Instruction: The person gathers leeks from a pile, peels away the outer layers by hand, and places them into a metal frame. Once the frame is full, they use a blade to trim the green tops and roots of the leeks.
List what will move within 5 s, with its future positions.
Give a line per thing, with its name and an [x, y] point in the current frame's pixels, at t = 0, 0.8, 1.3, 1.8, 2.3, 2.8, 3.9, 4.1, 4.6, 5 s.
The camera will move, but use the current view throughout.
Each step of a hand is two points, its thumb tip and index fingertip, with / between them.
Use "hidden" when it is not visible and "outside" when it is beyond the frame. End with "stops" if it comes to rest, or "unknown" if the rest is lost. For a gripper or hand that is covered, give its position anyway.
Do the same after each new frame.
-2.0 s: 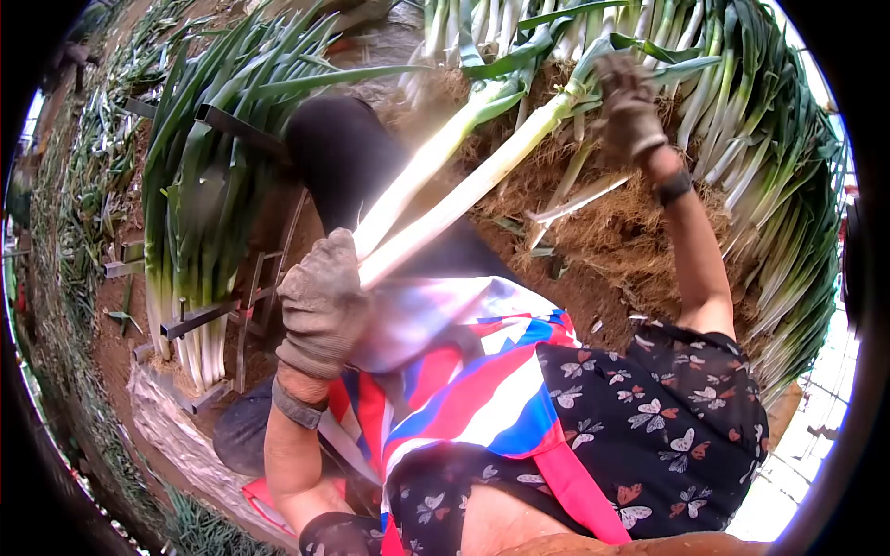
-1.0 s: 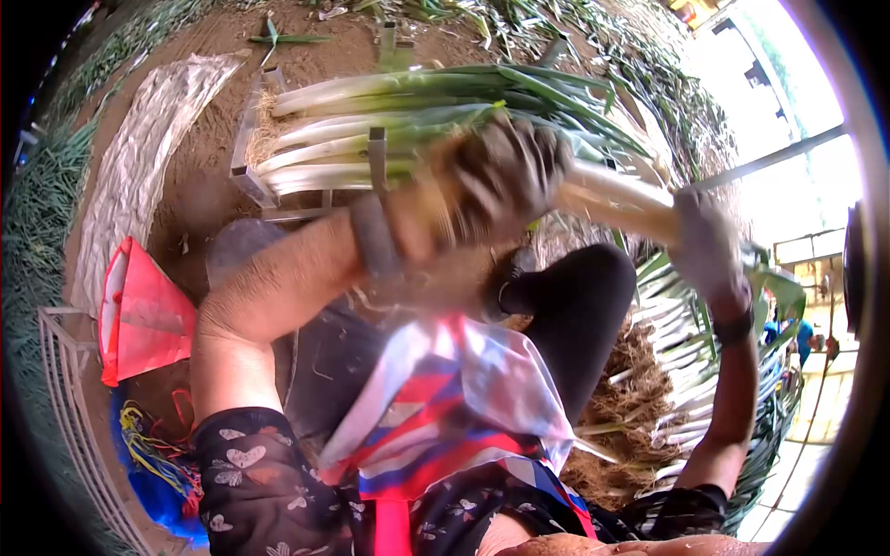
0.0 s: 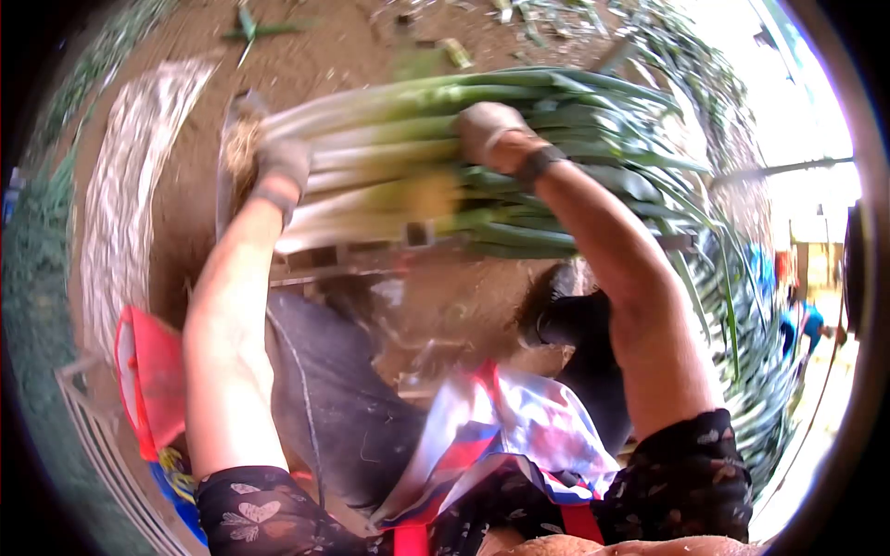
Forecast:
pair of leeks: hidden [727, 453] [726, 463] [725, 473] [712, 494] [708, 492] [698, 503] [698, 522] [685, 504] [686, 493]
left hand: [295, 152]/[295, 155] [317, 264]/[316, 221] [493, 383]/[500, 360] [567, 423]/[583, 404] [653, 480]/[653, 469] [660, 484]/[663, 473] [648, 496]/[658, 477] [662, 519]/[657, 515] [660, 502]/[661, 499] [654, 483]/[646, 486]
right hand: [469, 148]/[472, 148] [686, 451]/[693, 449] [705, 450]/[704, 453] [701, 462]/[698, 459] [659, 477]/[661, 471] [639, 487]/[631, 489] [739, 504]/[716, 500] [737, 505]/[715, 492] [720, 455]/[717, 431] [715, 443]/[721, 419]

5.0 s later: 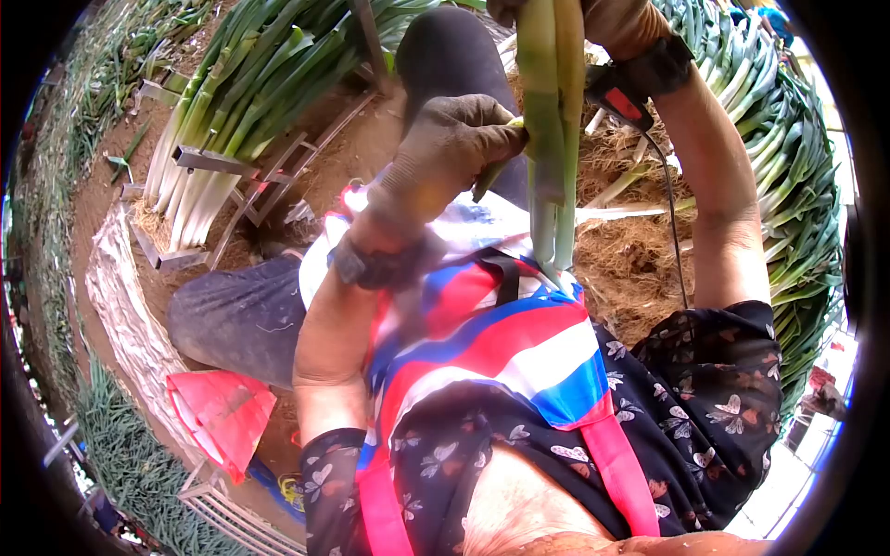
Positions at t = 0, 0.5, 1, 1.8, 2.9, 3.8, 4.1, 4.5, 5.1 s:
pair of leeks: [552, 90] outside [270, 19] [271, 55] [213, 119] [226, 117] hidden hidden hidden
left hand: [523, 135]/[519, 149] [350, 207]/[340, 208] [232, 192]/[147, 163] [228, 196]/[200, 177] [177, 208]/[177, 198] [176, 221]/[175, 223] [175, 218]/[165, 212] [174, 205]/[162, 195] [227, 191]/[213, 176]
right hand: outside outside [267, 38]/[263, 30] [243, 93]/[232, 86] [220, 101]/[203, 99] [218, 108]/[220, 109] [210, 98]/[211, 95] [621, 93]/[620, 83] [720, 116]/[719, 125]

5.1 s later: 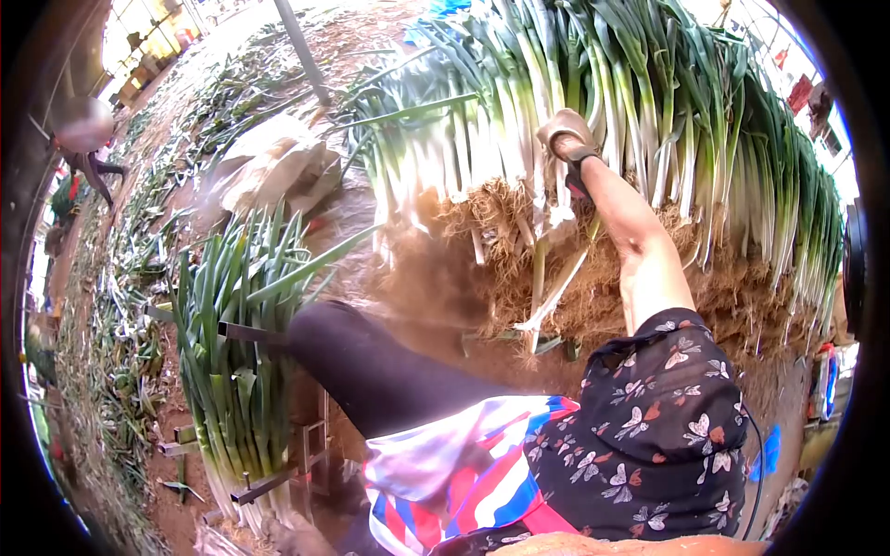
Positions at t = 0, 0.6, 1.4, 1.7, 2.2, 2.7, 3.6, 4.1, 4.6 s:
pair of leeks: [559, 97] [522, 219] [473, 216] [423, 309] [399, 326] [227, 402] [274, 417] [256, 418] hidden
left hand: [288, 514]/[272, 508] [520, 296]/[519, 292] [453, 404]/[438, 374] [380, 514]/[357, 478] [335, 509]/[310, 505] [251, 536]/[241, 530] [280, 530]/[272, 527] [277, 526]/[267, 528] [247, 539]/[243, 538]
right hand: [545, 127]/[553, 132] [510, 289]/[509, 303] [496, 285]/[506, 253] [441, 292]/[401, 270] [379, 333]/[347, 333] [208, 427]/[200, 430] [257, 451]/[254, 446] [460, 301]/[454, 285] [491, 330]/[489, 322]

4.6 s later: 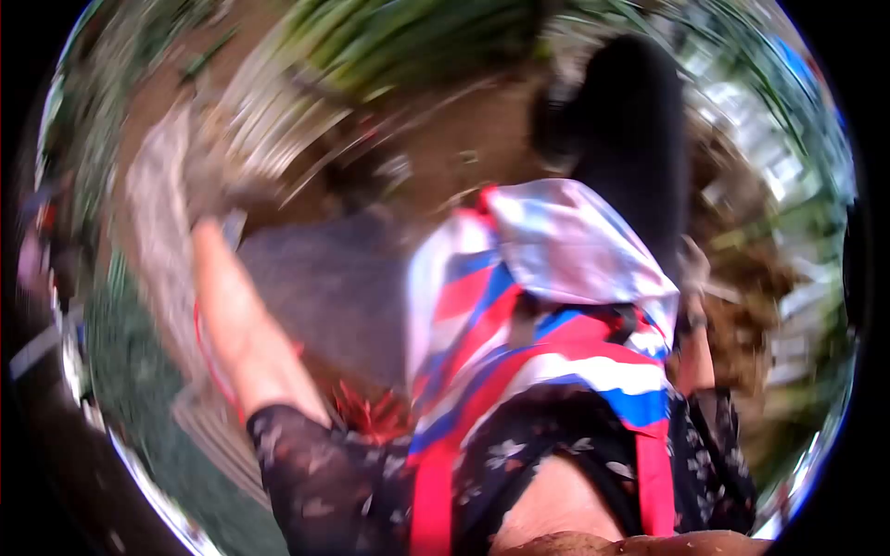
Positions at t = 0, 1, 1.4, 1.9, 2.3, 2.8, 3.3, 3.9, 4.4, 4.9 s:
pair of leeks: hidden hidden [758, 221] [762, 224] [767, 227] [780, 260] [787, 270] [684, 275] [608, 243] [608, 241]
left hand: [222, 146]/[217, 141] [418, 222]/[416, 215] [274, 158]/[271, 152] [274, 144]/[270, 141] [280, 140]/[250, 138] [729, 233]/[742, 218] [721, 314]/[740, 323] [347, 332]/[367, 310] [327, 284]/[329, 268] [327, 281]/[335, 244]
right hand: [672, 241]/[673, 234] [671, 263]/[678, 235] [680, 250]/[677, 243] [678, 262]/[675, 257] [699, 265]/[699, 261] [729, 274]/[732, 268] [721, 276]/[731, 265] [684, 281]/[712, 227] [676, 247]/[690, 171] [723, 230]/[734, 195]

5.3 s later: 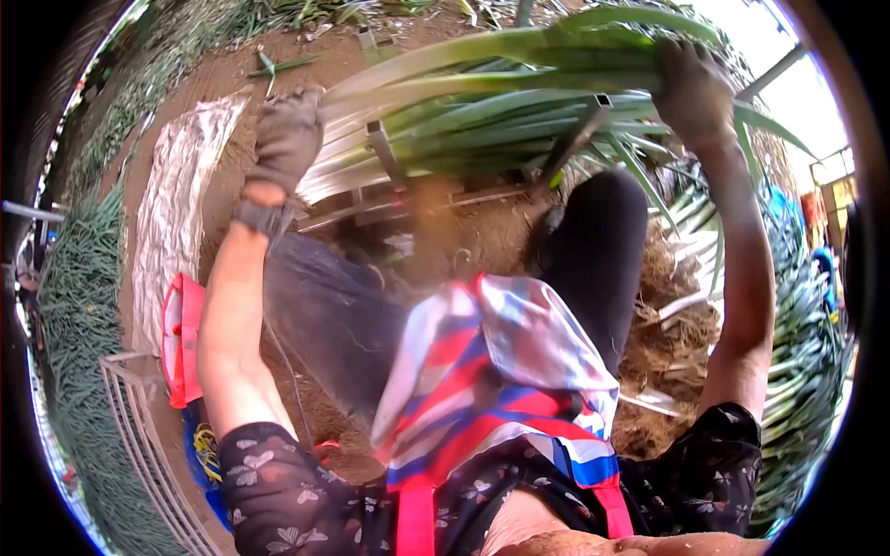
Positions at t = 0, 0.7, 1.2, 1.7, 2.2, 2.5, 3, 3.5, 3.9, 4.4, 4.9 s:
pair of leeks: [515, 63] [426, 109] hidden hidden hidden hidden hidden hidden hidden hidden hidden
thin yellowish leek: hidden hidden hidden [688, 411] [702, 429] [678, 418] [693, 419] stops
pair of leeks: hidden hidden hidden hidden hidden [764, 418] [766, 417] [757, 397] [718, 353] [673, 326] [676, 299]
left hand: [309, 120]/[318, 102] [288, 162]/[284, 164] [294, 159]/[289, 159] [304, 143]/[295, 141] [399, 194]/[387, 181] [454, 211]/[449, 196] [481, 232]/[484, 221] [684, 405]/[711, 363] [626, 312]/[646, 292] [559, 302]/[546, 299] [504, 274]/[508, 225]
right hand: [664, 77]/[657, 49] [475, 104]/[474, 81] [551, 137]/[562, 117] [657, 413]/[663, 401] [657, 421]/[658, 415] [691, 402]/[696, 395] [748, 414]/[753, 421] [722, 376]/[716, 368] [644, 367]/[648, 357] [651, 324]/[676, 296] [686, 299]/[703, 281]

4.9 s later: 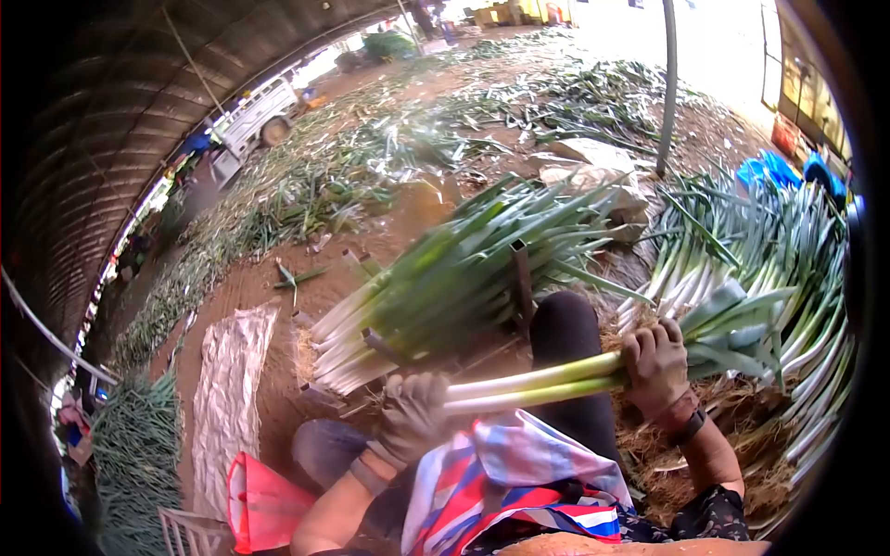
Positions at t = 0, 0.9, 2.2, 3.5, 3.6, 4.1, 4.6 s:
pair of leeks: [591, 375] [375, 268] hidden hidden hidden hidden hidden
small bunch of leeks: hidden hidden hidden [730, 343] [724, 343] [689, 350] [586, 337]
left hand: [458, 411]/[445, 379] [304, 321]/[299, 317] [307, 322]/[302, 313] [655, 424]/[660, 402] [675, 424]/[675, 412] [621, 417]/[632, 370] [425, 350]/[417, 326]
right hand: [630, 364]/[631, 342] [387, 251]/[380, 248] [429, 287]/[429, 276] [674, 414]/[670, 391] [662, 410]/[660, 392] [615, 407]/[606, 402] [601, 406]/[618, 363]

